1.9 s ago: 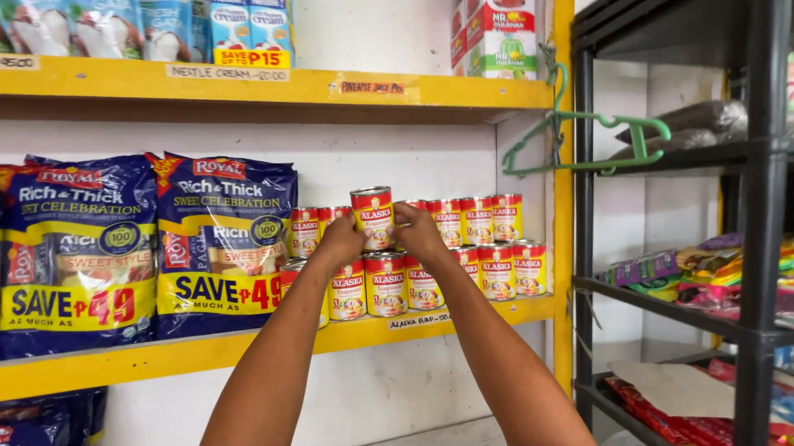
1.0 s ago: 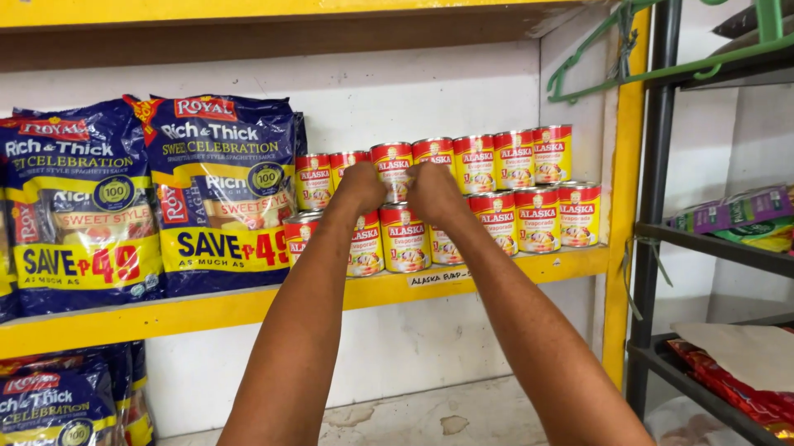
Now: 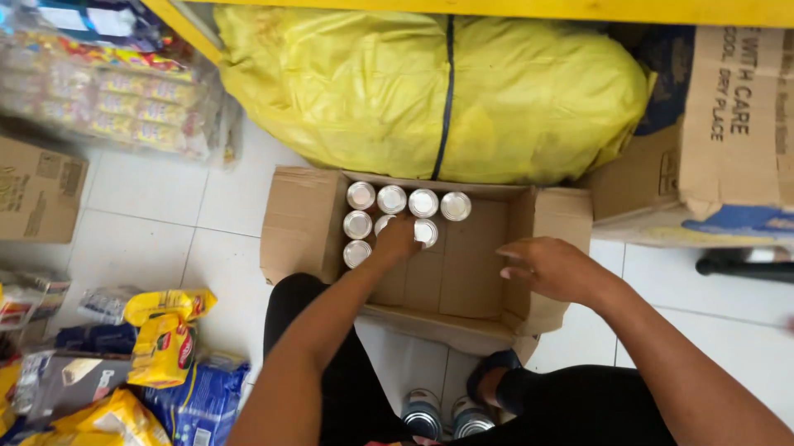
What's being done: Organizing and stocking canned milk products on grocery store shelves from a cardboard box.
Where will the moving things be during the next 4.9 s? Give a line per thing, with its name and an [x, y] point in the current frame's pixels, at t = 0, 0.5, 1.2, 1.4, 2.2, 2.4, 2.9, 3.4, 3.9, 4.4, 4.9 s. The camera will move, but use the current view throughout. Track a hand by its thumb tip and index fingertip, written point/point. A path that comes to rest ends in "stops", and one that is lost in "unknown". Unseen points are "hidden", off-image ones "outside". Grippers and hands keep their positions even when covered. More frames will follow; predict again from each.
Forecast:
red and yellow Alaska milk can: [424, 233] [426, 237] [441, 267] [432, 269] hidden hidden hidden hidden hidden hidden hidden
left hand: [437, 242]/[427, 223] [426, 253]/[411, 221] [440, 270]/[451, 258] [441, 283]/[444, 252] unknown
right hand: [506, 271]/[502, 248] [493, 305]/[490, 276] [454, 274]/[456, 261] [461, 274]/[459, 246] unknown

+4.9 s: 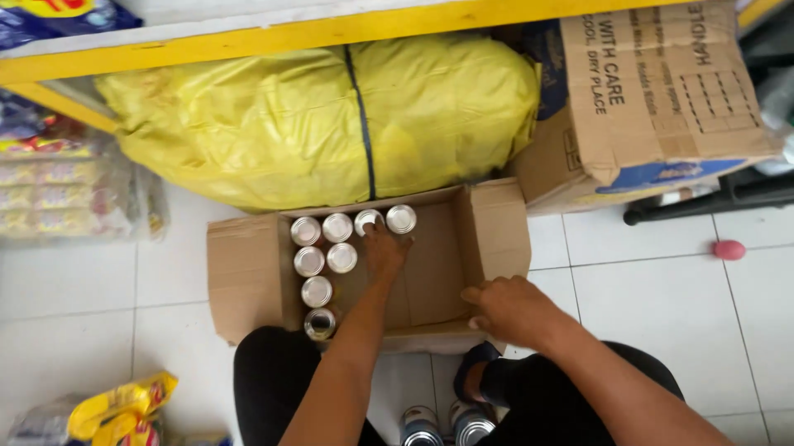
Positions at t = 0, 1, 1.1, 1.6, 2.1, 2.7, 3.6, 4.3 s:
red and yellow Alaska milk can: [401, 219] [396, 228] [389, 223] [387, 211] outside hidden hidden hidden
left hand: [413, 240]/[387, 226] [367, 241]/[374, 223] [364, 247]/[374, 229] [369, 264]/[350, 217] unknown
right hand: [471, 325]/[465, 298] [413, 242]/[400, 239] [406, 244]/[393, 237] [402, 249]/[396, 223] outside unknown

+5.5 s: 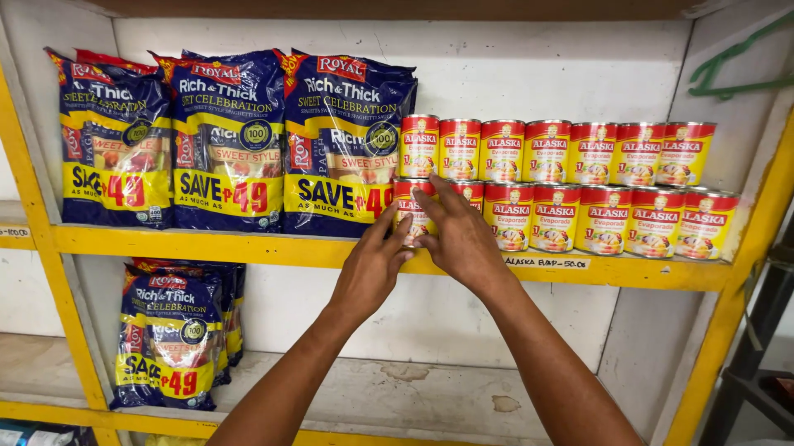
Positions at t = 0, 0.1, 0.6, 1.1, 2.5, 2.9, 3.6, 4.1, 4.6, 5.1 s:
red and yellow Alaska milk can: outside outside outside outside outside outside outside outside outside [755, 156]
left hand: [411, 251]/[407, 213] [416, 253]/[403, 210] [423, 252]/[407, 196] [418, 246]/[408, 201] outside outside outside outside outside [711, 186]/[705, 140]
right hand: [417, 244]/[418, 194] [418, 247]/[419, 197] [436, 158]/[440, 125] [416, 162]/[418, 111] outside outside outside outside outside [747, 197]/[776, 154]

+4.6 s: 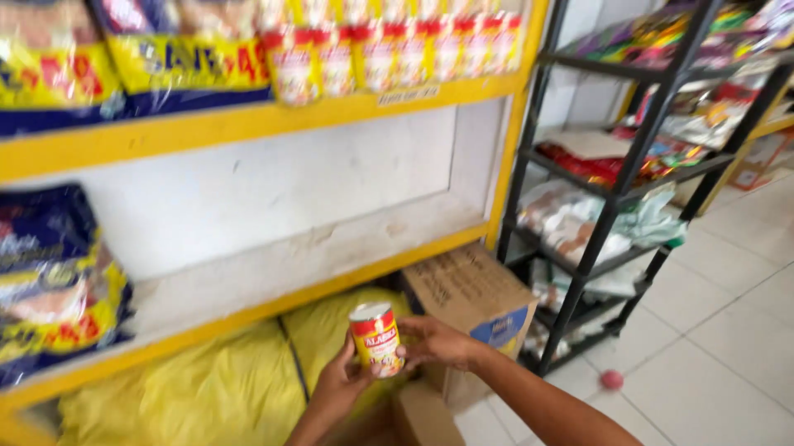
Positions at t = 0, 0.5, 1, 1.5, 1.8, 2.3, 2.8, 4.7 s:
red and yellow Alaska milk can: [377, 339] [513, 14] outside outside outside outside stops
red and yellow Alaska milk can: outside outside outside outside outside outside outside [380, 370]
left hand: [381, 370]/[359, 329] [506, 36]/outside outside outside outside [490, 73]/[484, 76] [358, 339]/[354, 343] [383, 391]/[367, 352]
right hand: [399, 354]/[383, 333] [529, 44]/[543, 1] outside outside outside [541, 50]/[544, 42] [379, 328]/[380, 314] [413, 402]/[380, 369]

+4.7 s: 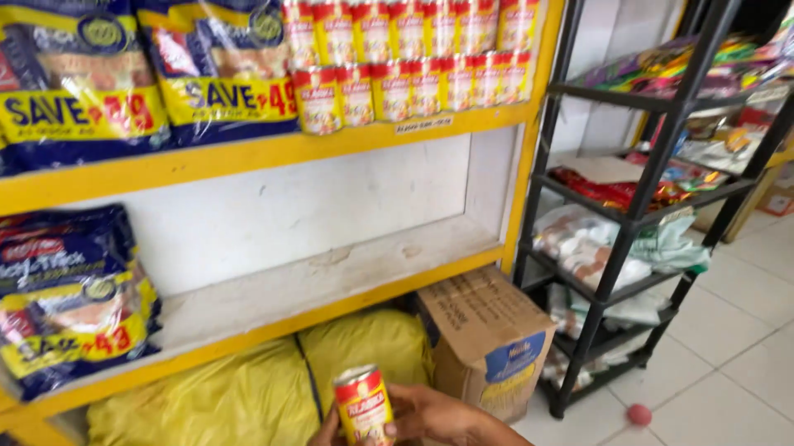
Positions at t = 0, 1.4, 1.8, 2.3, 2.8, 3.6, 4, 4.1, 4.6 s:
red and yellow Alaska milk can: [365, 406] [507, 13] [506, 10] [510, 22] stops
left hand: [366, 427]/[354, 388] [509, 33]/[492, 16] [513, 31]/[492, 22] [518, 108]/[512, 100] [371, 426]/[374, 420] outside outside outside outside
right hand: [386, 437]/[359, 406] [523, 26]/[528, 19] [527, 23]/[532, 14] [550, 61]/[549, 53] [407, 299]/[401, 294] outside outside outside outside

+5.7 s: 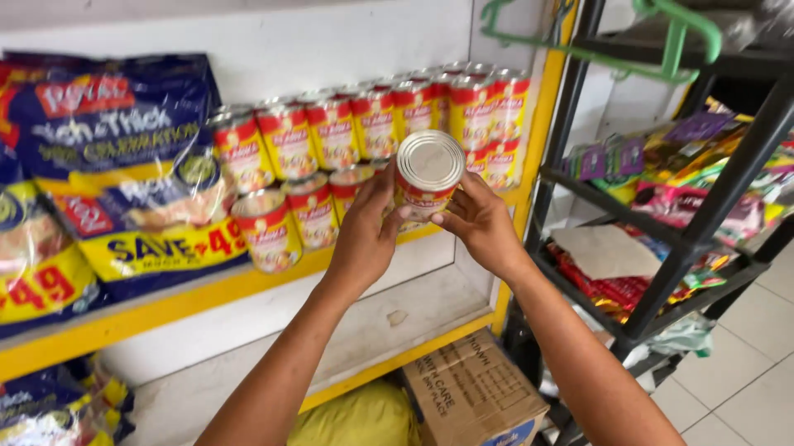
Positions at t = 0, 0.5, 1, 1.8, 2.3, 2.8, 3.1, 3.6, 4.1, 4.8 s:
red and yellow Alaska milk can: [507, 105] [507, 105] [507, 105] [507, 105] [507, 105] [507, 105] [507, 105] [507, 105] [516, 95] [512, 80]
red and yellow Alaska milk can: [470, 113] [470, 113] [470, 113] [470, 113] [487, 112] [481, 40] [445, 47] [438, 54] [445, 34] [445, 34]
red and yellow Alaska milk can: [427, 176] outside outside outside stops
left hand: [409, 211]/[398, 160] [458, 49]/[446, 8] [458, 42]/[443, 12] [447, 46]/[445, 44] [491, 145]/[466, 122] [479, 86]/[455, 55] [447, 74]/[430, 57] [438, 81]/[429, 58] [494, 114]/[488, 110] [513, 113]/[484, 89]
right hand: [433, 221]/[439, 164] [477, 58]/[480, 15] [476, 44]/[489, 11] [498, 40]/[498, 26] [502, 137]/[507, 123] [494, 74]/[503, 44] [462, 66]/[463, 48] [444, 91]/[451, 73] [528, 124]/[536, 114] [518, 114]/[530, 87]

